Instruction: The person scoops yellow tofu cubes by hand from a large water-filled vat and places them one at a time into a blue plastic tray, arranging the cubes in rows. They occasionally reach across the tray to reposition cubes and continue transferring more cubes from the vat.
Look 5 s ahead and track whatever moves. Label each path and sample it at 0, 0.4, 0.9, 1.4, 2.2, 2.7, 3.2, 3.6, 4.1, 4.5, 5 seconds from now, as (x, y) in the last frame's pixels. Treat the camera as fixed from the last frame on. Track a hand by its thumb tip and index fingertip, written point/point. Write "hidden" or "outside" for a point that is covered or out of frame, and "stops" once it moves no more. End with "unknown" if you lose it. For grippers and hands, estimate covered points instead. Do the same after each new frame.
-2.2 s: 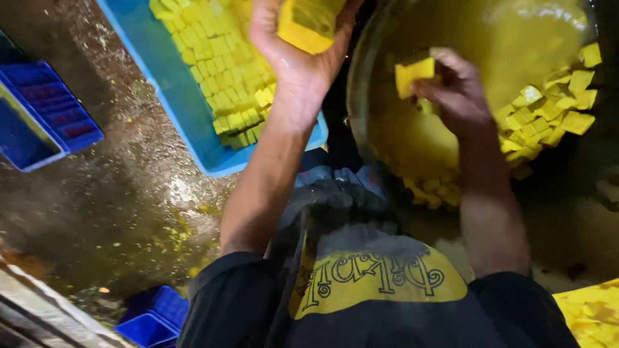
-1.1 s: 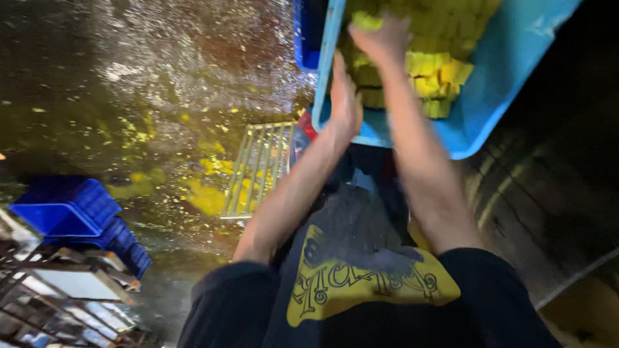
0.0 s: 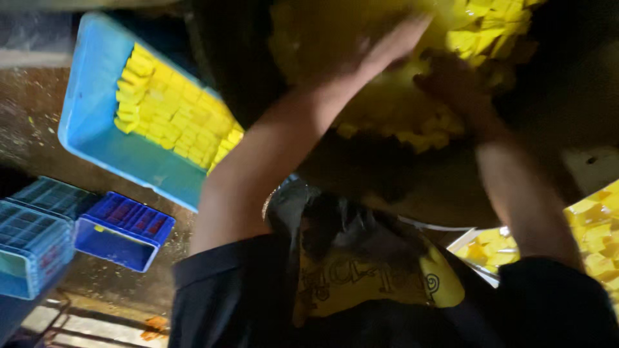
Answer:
stack of yellow tofu cubes: hidden hidden hidden (369, 19) outside outside (221, 17) (211, 81) (251, 134) (228, 97) hidden
right hand: (411, 79)/(421, 56) (395, 83)/(403, 66) outside outside/(411, 3) outside (441, 11)/(439, 5) (393, 39)/(397, 30) (322, 103)/(304, 65) (230, 161)/(203, 121) (224, 102)/(221, 69) (238, 130)/(235, 108)

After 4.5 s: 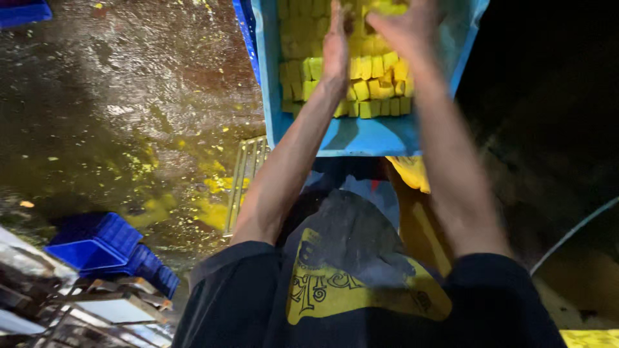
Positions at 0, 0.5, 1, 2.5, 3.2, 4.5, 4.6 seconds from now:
stack of yellow tofu cubes: hidden hidden hidden (538, 95) (550, 117) (543, 112) (540, 110)
left hand: (341, 3)/outside (368, 9)/outside (523, 169)/(526, 159) (550, 103)/(557, 88) (569, 96)/(568, 92) (563, 95)/(569, 89) (553, 98)/(560, 93)
right hand: (370, 26)/outside (388, 83)/(398, 57) (514, 177)/(522, 170) (563, 111)/(562, 118) (537, 129)/(547, 123) (556, 140)/(560, 138) (569, 138)/(577, 130)

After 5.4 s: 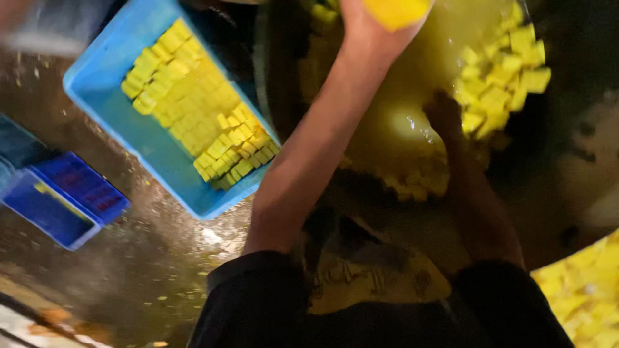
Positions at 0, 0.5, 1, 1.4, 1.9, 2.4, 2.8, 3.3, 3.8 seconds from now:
stack of yellow tofu cubes: (328, 86) (253, 104) (232, 126) hidden hidden hidden hidden hidden hidden
right hand: (415, 105)/(420, 82) (244, 174)/(227, 134) (221, 132)/(226, 123) (224, 131)/(225, 116) (235, 138)/(221, 114) (422, 131)/(424, 120) (364, 164)/(363, 159) (407, 119)/(405, 119) (424, 82)/(427, 81)

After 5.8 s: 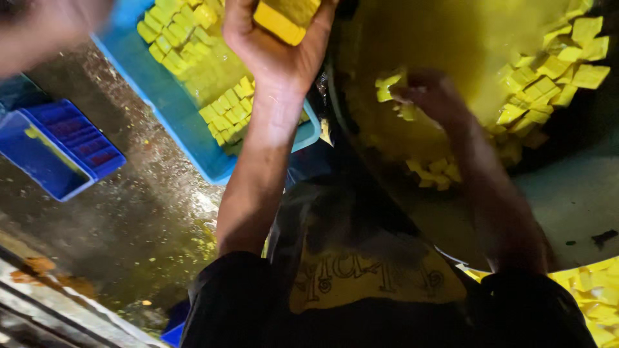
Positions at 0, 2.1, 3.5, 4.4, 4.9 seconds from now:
stack of yellow tofu cubes: hidden hidden (436, 69) (458, 36) hidden
left hand: (250, 5)/outside (488, 118)/(491, 106) (443, 45)/(444, 49) (456, 6)/(479, 11) unknown
right hand: (392, 94)/(387, 78) (455, 134)/(473, 106) (453, 48)/(465, 42) (458, 82)/(462, 80) (415, 96)/(430, 84)

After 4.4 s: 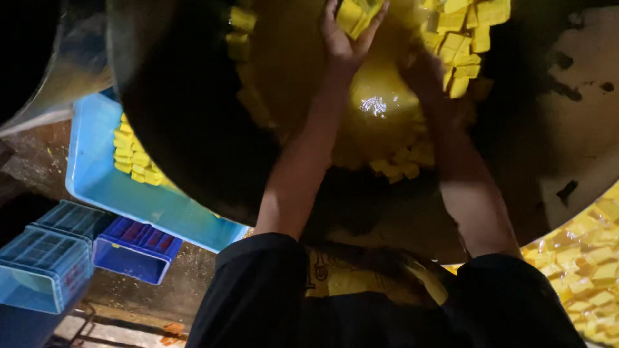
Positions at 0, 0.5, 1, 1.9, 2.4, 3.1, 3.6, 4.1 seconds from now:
stack of yellow tofu cubes: (357, 15) hidden hidden (219, 187) (192, 155) hidden hidden hidden
yellow tofu cube: hidden hidden hidden hidden hidden (206, 131) (207, 125) (228, 123)
right hand: (392, 49)/(397, 42) (360, 83)/(369, 63) (375, 99)/(373, 80) (212, 220)/(174, 190) (195, 170)/(197, 155) (209, 132)/(198, 123) (194, 127)/(198, 128) (225, 134)/(222, 119)

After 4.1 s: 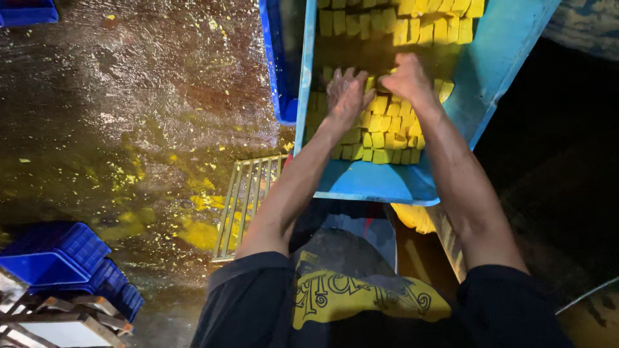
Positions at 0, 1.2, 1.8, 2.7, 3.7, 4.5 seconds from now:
large metal vat: (596, 319) (596, 319) outside outside (489, 198) (464, 179)
left hand: (374, 95)/(366, 74) (354, 95)/(354, 66) (477, 309)/(500, 309) (500, 253)/(487, 244) (550, 252)/(565, 247) (463, 161)/(464, 157)
right hand: (377, 79)/(391, 66) (374, 87)/(371, 68) (507, 316)/(514, 319) (489, 293)/(502, 301) (484, 292)/(483, 296) (468, 199)/(466, 198)

